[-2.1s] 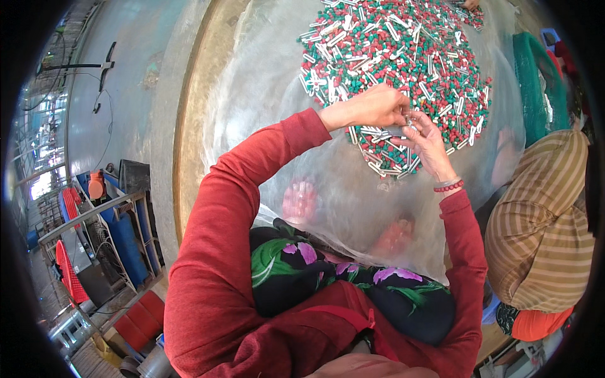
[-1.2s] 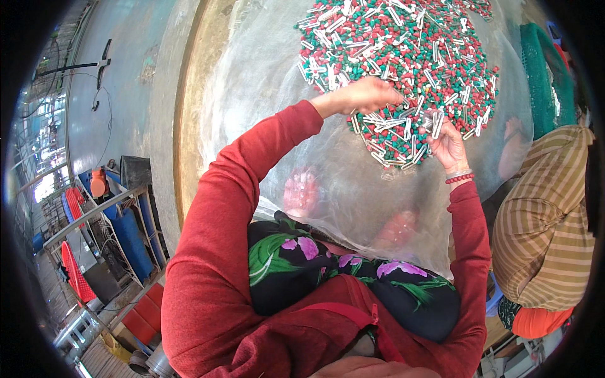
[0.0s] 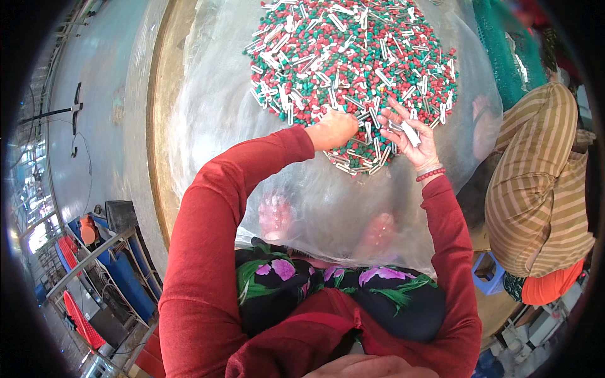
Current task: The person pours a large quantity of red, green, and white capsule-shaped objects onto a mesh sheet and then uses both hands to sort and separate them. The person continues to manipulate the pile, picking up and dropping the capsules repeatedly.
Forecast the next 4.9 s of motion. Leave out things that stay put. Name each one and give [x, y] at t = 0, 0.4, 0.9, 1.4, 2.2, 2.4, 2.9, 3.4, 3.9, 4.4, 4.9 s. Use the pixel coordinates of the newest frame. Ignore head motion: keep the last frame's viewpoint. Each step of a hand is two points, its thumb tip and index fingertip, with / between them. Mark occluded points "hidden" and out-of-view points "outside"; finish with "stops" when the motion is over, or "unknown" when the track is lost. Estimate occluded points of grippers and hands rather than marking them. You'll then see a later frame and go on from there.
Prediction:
bunch of silver metal clips: [407, 132] [402, 125] [441, 73] hidden hidden hidden hidden hidden hidden hidden hidden
bunch of silver metal clips: hidden hidden hidden hidden [377, 105] [377, 126] [361, 135] [373, 117] [418, 127] [438, 119] [404, 134]
bunch of silver metal clips: hidden hidden hidden hidden hidden hidden [333, 118] [329, 112] [325, 105] [346, 112] [361, 118]
left hand: [347, 131]/[342, 127] [382, 114]/[381, 106] [391, 86]/[411, 76] [347, 144]/[365, 133] [338, 125]/[338, 118] [344, 126]/[345, 120] [335, 104]/[344, 107] [368, 124]/[357, 117] [325, 82]/[320, 100] [353, 149]/[350, 144] [362, 119]/[353, 131]
right hand: [414, 117]/[389, 101] [423, 100]/[383, 95] [458, 65]/[449, 55] [466, 67]/[461, 57] [375, 114]/[371, 101] [372, 134]/[374, 125] [360, 137]/[362, 131] [376, 109]/[373, 107] [405, 128]/[410, 121] [444, 114]/[432, 122] [399, 140]/[403, 133]

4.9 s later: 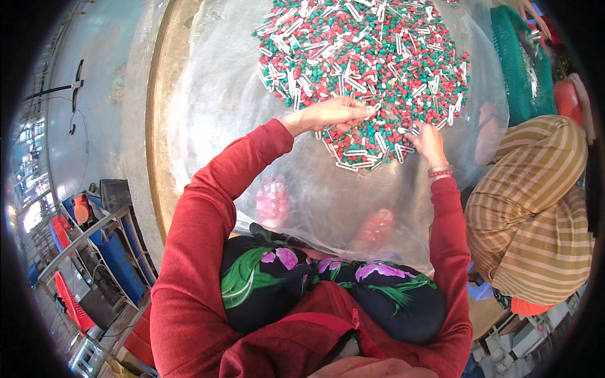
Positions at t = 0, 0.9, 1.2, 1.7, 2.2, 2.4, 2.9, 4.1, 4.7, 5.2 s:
bunch of silver metal clips: [411, 131] [417, 124] [418, 145] [426, 148] [391, 140] [414, 143] [390, 134] hidden hidden hidden
bunch of silver metal clips: [372, 112] [391, 128] [351, 131] [368, 142] [369, 126] [369, 118] [370, 97] hidden hidden hidden
bunch of silver metal clips: hidden hidden hidden hidden hidden hidden hidden hidden [389, 105] [364, 124]
left hand: [372, 112]/[361, 123] [387, 135]/[378, 136] [373, 132]/[373, 140] [363, 149]/[357, 143] [363, 173]/[363, 169] [364, 170]/[364, 166] [376, 112]/[372, 114] [303, 91]/[301, 51] [369, 110]/[382, 72] [353, 92]/[360, 51]
right hand: [405, 137]/[410, 131] [407, 115]/[400, 107] [407, 146]/[409, 139] [417, 144]/[415, 141] [385, 144]/[386, 139] [416, 137]/[405, 128] [415, 113]/[384, 106] [379, 73]/[375, 40] [395, 116]/[391, 99] [367, 132]/[373, 115]

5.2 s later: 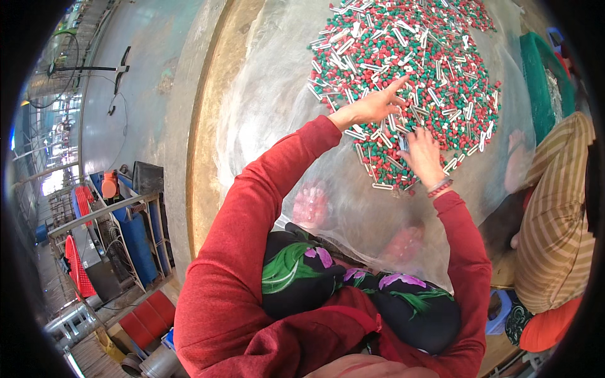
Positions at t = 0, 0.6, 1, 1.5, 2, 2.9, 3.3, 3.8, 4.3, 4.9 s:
bunch of silver metal clips: [404, 143] [414, 127] [433, 125] [420, 123] [426, 164] [450, 136] [421, 134] [437, 136] [437, 145] [467, 141]
bunch of silver metal clips: hidden hidden [371, 100] [354, 116] [343, 128] [352, 97] [371, 103] [390, 109] [359, 116] [379, 128]
left hand: [398, 110]/[406, 74] [406, 131]/[398, 127] [381, 87]/[386, 97] [383, 142]/[375, 131] [368, 119]/[365, 116] [358, 76]/[369, 89] [358, 130]/[354, 118] [400, 124]/[396, 126] [373, 116]/[371, 117] [382, 138]/[381, 126]
right hand: [406, 151]/[412, 135] [416, 129]/[413, 125] [426, 129]/[425, 122] [424, 127]/[422, 131] [421, 168]/[422, 163] [458, 123]/[448, 130] [420, 141]/[425, 134] [423, 138]/[429, 142] [440, 137]/[436, 135] [458, 144]/[456, 143]

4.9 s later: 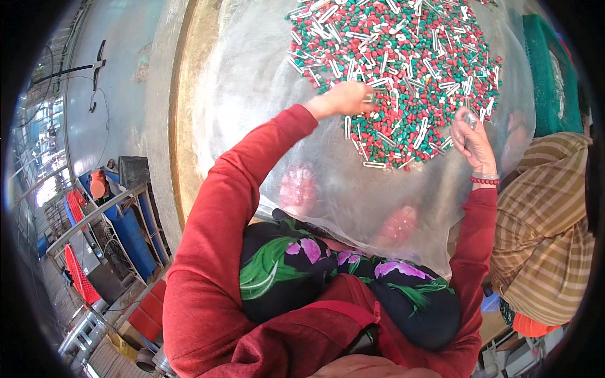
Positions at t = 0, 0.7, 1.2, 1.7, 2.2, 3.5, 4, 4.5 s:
bunch of silver metal clips: [469, 118] [441, 121] [463, 132] [457, 121] [423, 104] hidden hidden hidden
bunch of silver metal clips: [369, 98] [374, 115] [378, 130] [383, 122] hidden hidden hidden hidden
left hand: [373, 109]/[371, 96] [347, 126]/[345, 116] [395, 146]/[395, 146] [382, 129]/[384, 117] [421, 117]/[437, 92] [398, 161]/[418, 167] [380, 100]/[393, 89] [375, 122]/[385, 112]
right hand: [459, 121]/[457, 119] [443, 109]/[435, 107] [455, 130]/[451, 124] [469, 108]/[456, 94] [425, 89]/[411, 80] [504, 70]/[500, 56] [427, 141]/[435, 117] [407, 84]/[412, 58]

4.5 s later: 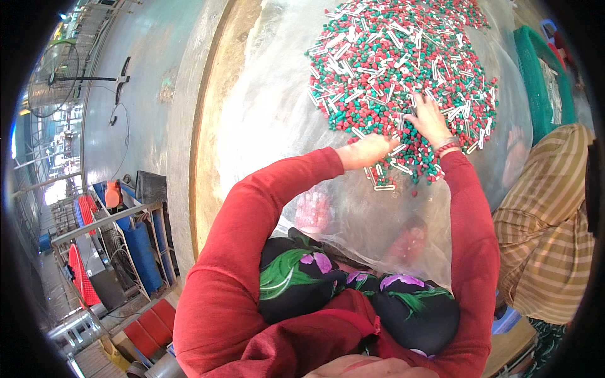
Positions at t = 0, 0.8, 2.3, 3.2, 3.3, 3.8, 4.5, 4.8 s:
bunch of silver metal clips: hidden [410, 135] [378, 190] [413, 164] [418, 160] [439, 142] [421, 146] [414, 147]
bunch of silver metal clips: hidden [390, 96] [365, 124] [370, 136] [355, 113] [380, 110] [372, 114] [367, 115]
left hand: [383, 153]/[393, 144] [390, 109]/[388, 99] [373, 120]/[372, 131] [375, 138]/[376, 137] [369, 109]/[378, 111] [380, 122]/[374, 113] [350, 134]/[350, 132] [356, 142]/[352, 136]
right hand: [412, 117]/[415, 92] [417, 133]/[412, 122] [383, 196]/[385, 184] [395, 156]/[393, 153] [397, 164]/[395, 158] [437, 139]/[438, 136] [384, 165]/[374, 159] [418, 152]/[414, 139]

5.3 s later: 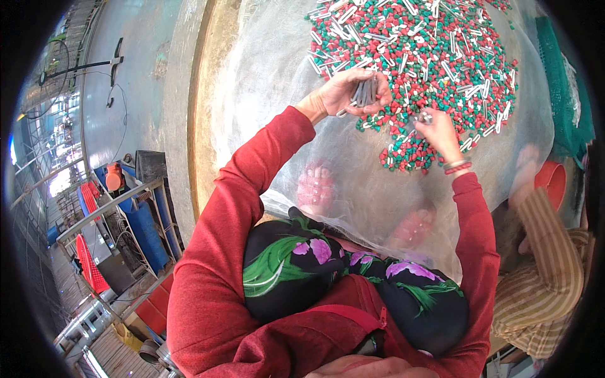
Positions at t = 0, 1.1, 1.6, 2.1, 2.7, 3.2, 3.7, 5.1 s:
bunch of silver metal clips: [423, 117] [441, 117] [478, 134] [440, 147] [456, 151] [464, 145] [453, 134] hidden
bunch of silver metal clips: [363, 93] [371, 114] [379, 117] [386, 118] [397, 158] [393, 133] [389, 110] hidden
left hand: [370, 71]/[377, 93] [385, 114]/[382, 121] [384, 152]/[388, 148] [382, 126]/[379, 121] [423, 167]/[414, 171] [389, 158]/[393, 154] [383, 118]/[382, 105] [319, 69]/[320, 42]
right hand: [418, 122]/[421, 117] [434, 118]/[437, 120] [479, 121]/[475, 132] [433, 151]/[436, 148] [447, 155]/[451, 152] [463, 153]/[455, 135] [472, 121]/[448, 109] [446, 92]/[447, 47]

